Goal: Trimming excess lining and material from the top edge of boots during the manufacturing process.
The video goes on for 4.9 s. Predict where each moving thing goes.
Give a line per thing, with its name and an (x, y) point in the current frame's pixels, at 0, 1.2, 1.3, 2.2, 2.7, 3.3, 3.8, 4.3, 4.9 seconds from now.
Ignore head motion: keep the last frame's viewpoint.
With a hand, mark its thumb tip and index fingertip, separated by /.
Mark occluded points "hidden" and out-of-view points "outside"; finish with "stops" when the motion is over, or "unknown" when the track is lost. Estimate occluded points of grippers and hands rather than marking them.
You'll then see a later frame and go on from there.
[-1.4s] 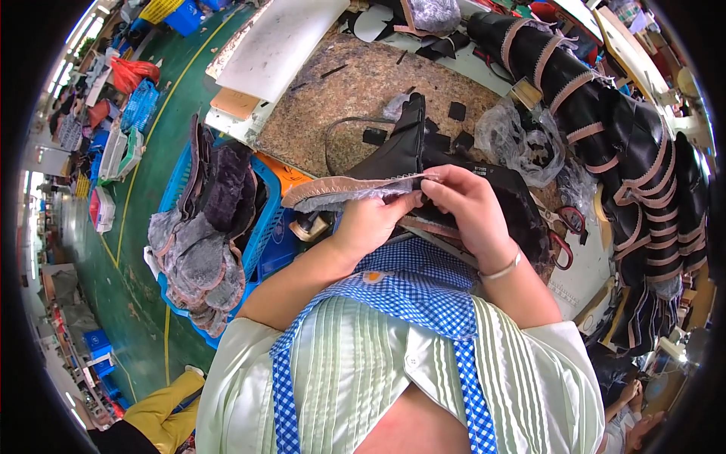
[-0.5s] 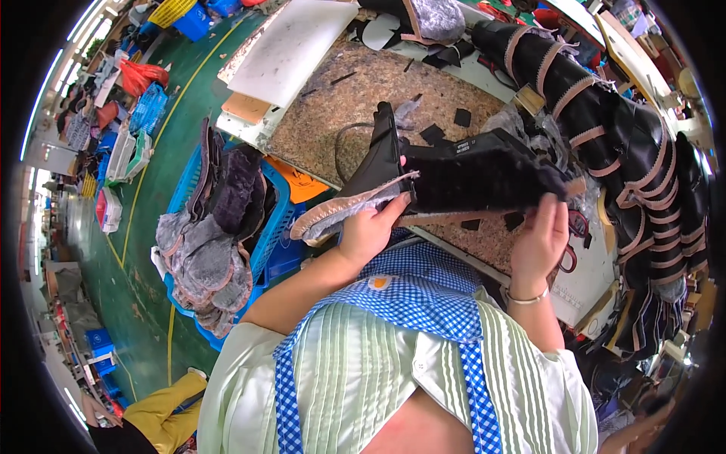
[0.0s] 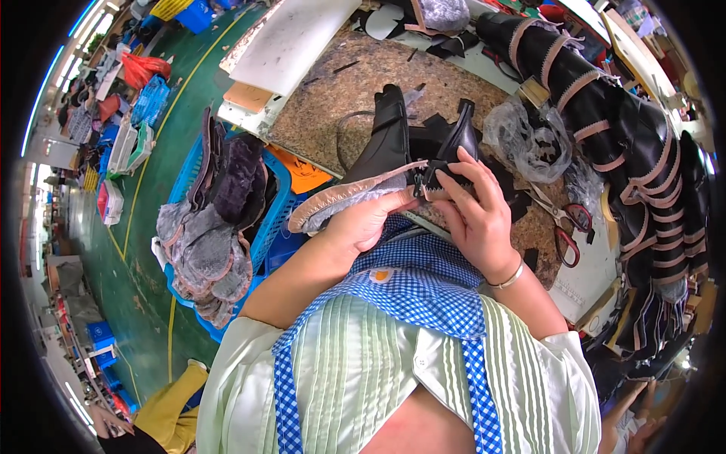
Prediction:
black fur-lined boot upper: (397, 165) (406, 155) (406, 153) (396, 148) (399, 146) (394, 170) (433, 217) (462, 295) (458, 300)
left hand: (408, 190)/(419, 181) (428, 182)/(433, 167) (426, 182)/(431, 164) (417, 187)/(421, 167) (423, 195)/(422, 179) (434, 219)/(443, 202) (414, 270)/(434, 259) (490, 284)/(543, 169) (490, 239)/(499, 210)
right hand: (440, 205)/(445, 176) (466, 184)/(455, 181) (465, 181)/(455, 177) (441, 179)/(438, 170) (441, 189)/(443, 176) (460, 180)/(465, 170) (492, 175)/(483, 147) (540, 234)/(550, 197) (547, 240)/(564, 209)

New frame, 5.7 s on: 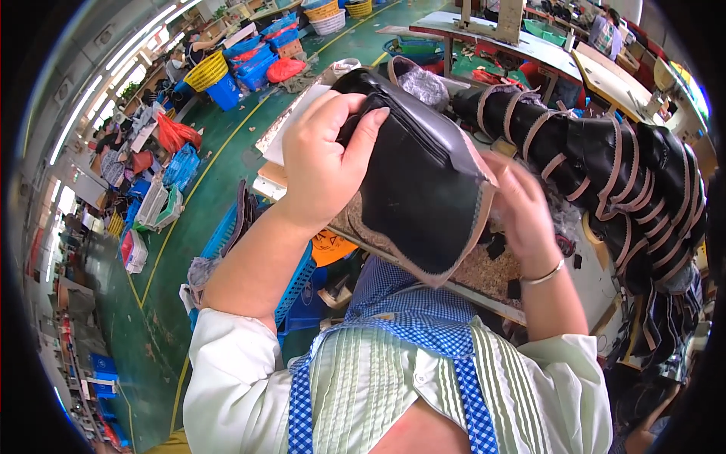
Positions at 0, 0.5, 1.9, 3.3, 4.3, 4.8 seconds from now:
black fur-lined boot upper: (417, 187) (392, 243) (368, 278) (449, 86) (380, 80) (369, 71)
black fur-lined boot upper: (408, 77) (408, 77) (408, 77) (408, 77) (325, 74) (333, 78)
red-handled scissors: (547, 253) (547, 253) (491, 253) (505, 244) (519, 248) (519, 248)
left hand: (386, 118)/(373, 112) (388, 194)/(394, 142) (403, 254)/(423, 222) (425, 95)/(424, 92) (362, 92)/(367, 83) (302, 217)/(298, 205)
right hand: (498, 172)/(479, 155) (443, 220)/(429, 187) (497, 277)/(513, 235) (508, 258)/(511, 243) (518, 199)/(518, 190) (510, 181)/(508, 171)

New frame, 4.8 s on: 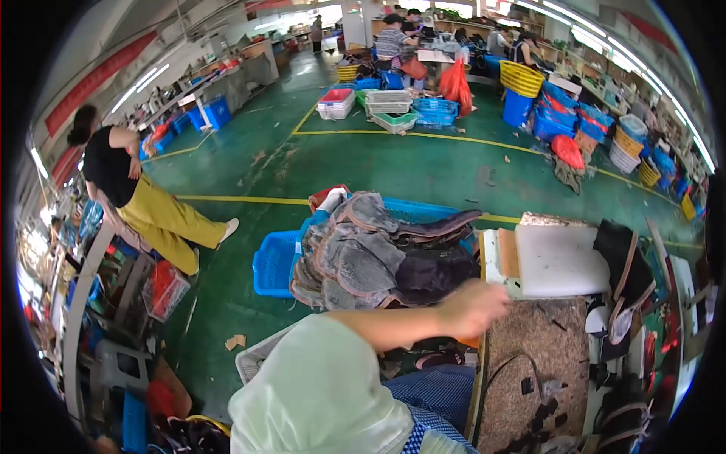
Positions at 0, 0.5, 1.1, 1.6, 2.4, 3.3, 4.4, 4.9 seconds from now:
black fur-lined boot upper: (391, 263) (391, 263) (404, 268) (404, 267) (506, 390) (513, 399) (513, 393) (511, 393)
left hand: (488, 316)/(498, 307) (395, 299)/(402, 273) (396, 253)/(382, 232) (394, 219)/(401, 215) (505, 336)/(517, 298) (480, 416)/(497, 411) (506, 412)/(509, 404) (508, 405)/(513, 403)
right hand: outside/(577, 451) outside/(590, 452) outside outside (516, 417)/(523, 408) (505, 420)/(511, 416) (515, 411)/(519, 406) (511, 420)/(519, 413)

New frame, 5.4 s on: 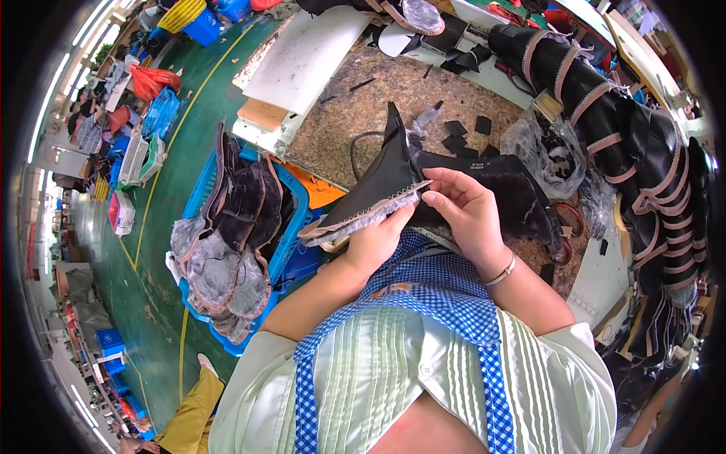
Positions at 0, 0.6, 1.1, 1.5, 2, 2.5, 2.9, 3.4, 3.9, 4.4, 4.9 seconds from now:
black fur-lined boot upper: (408, 179) (412, 178) (428, 189) (410, 195) (393, 190) (400, 191) (413, 195) (422, 187) (416, 187) (413, 184) (410, 182)
left hand: (414, 202)/(415, 189) (419, 206)/(423, 190) (421, 201)/(422, 190) (426, 208)/(428, 192) (405, 212)/(415, 199) (415, 220)/(414, 196) (440, 223)/(443, 204) (431, 224)/(438, 206) (434, 224)/(440, 200) (435, 216)/(439, 199) (432, 217)/(435, 209)
right hand: (425, 196)/(426, 176) (429, 200)/(429, 183) (557, 204)/(559, 184) (526, 208)/(515, 188) (448, 203)/(447, 192) (460, 206)/(465, 194) (490, 209)/(483, 220) (472, 209)/(464, 215) (457, 211)/(450, 212) (449, 220)/(446, 214) (451, 220)/(449, 212)

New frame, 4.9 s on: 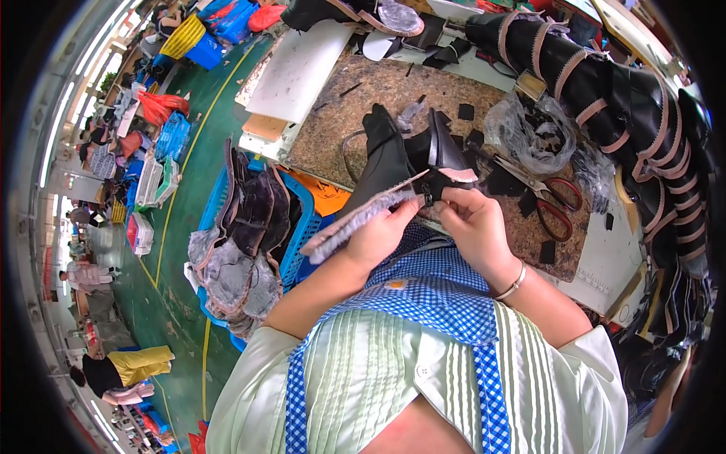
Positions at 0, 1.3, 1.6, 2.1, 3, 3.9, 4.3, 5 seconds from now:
black fur-lined boot upper: (395, 170) (394, 184) (402, 189) (383, 189) (351, 296) (327, 198) (337, 152) (368, 247)
left hand: (418, 200)/(422, 193) (425, 212)/(424, 199) (430, 230)/(437, 209) (431, 211)/(434, 199) (333, 268)/(326, 227) (249, 169)/(233, 161) (251, 145)/(243, 140) (357, 202)/(368, 148)
right hand: (438, 202)/(436, 196) (442, 221)/(440, 209) (447, 180)/(449, 173) (437, 188)/(437, 182) (396, 239)/(382, 213) (389, 139)/(378, 95) (384, 153)/(376, 115) (407, 178)/(410, 141)

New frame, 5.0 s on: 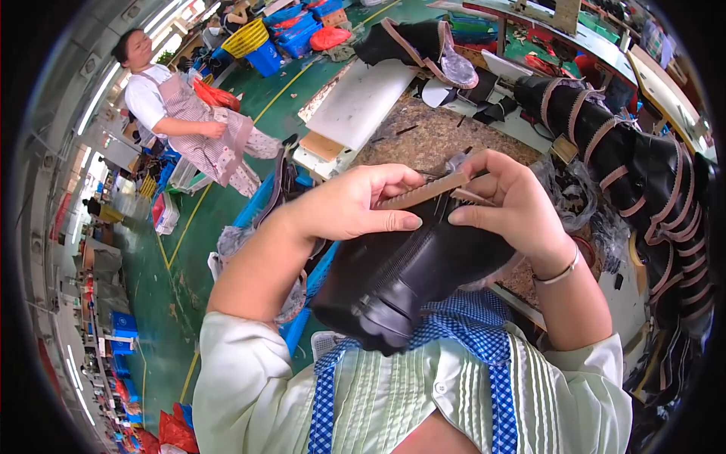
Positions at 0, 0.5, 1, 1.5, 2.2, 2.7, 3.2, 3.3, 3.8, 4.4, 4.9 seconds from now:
black fur-lined boot upper: (408, 267) (406, 255) (424, 233) (438, 181) (473, 132) (473, 122) (481, 119) (481, 120) (491, 21) stops
left hand: (413, 224)/(428, 183) (408, 219)/(409, 199) (423, 189)/(419, 192) (418, 138)/(434, 129) (452, 91)/(461, 96) (465, 93)/(466, 92) (476, 88)/(477, 88) (476, 89)/(479, 87) (455, 64)/(423, 45) (337, 231)/(344, 220) (245, 220)/(243, 221)
right hand: (456, 212)/(463, 184) (456, 223)/(460, 191) (475, 215)/(496, 179) (491, 216)/(521, 183) (512, 164)/(525, 138) (496, 130)/(486, 118) (507, 137)/(499, 117) (508, 137)/(505, 116) (528, 226)/(534, 217) (542, 242)/(551, 239) (547, 245)/(550, 242)

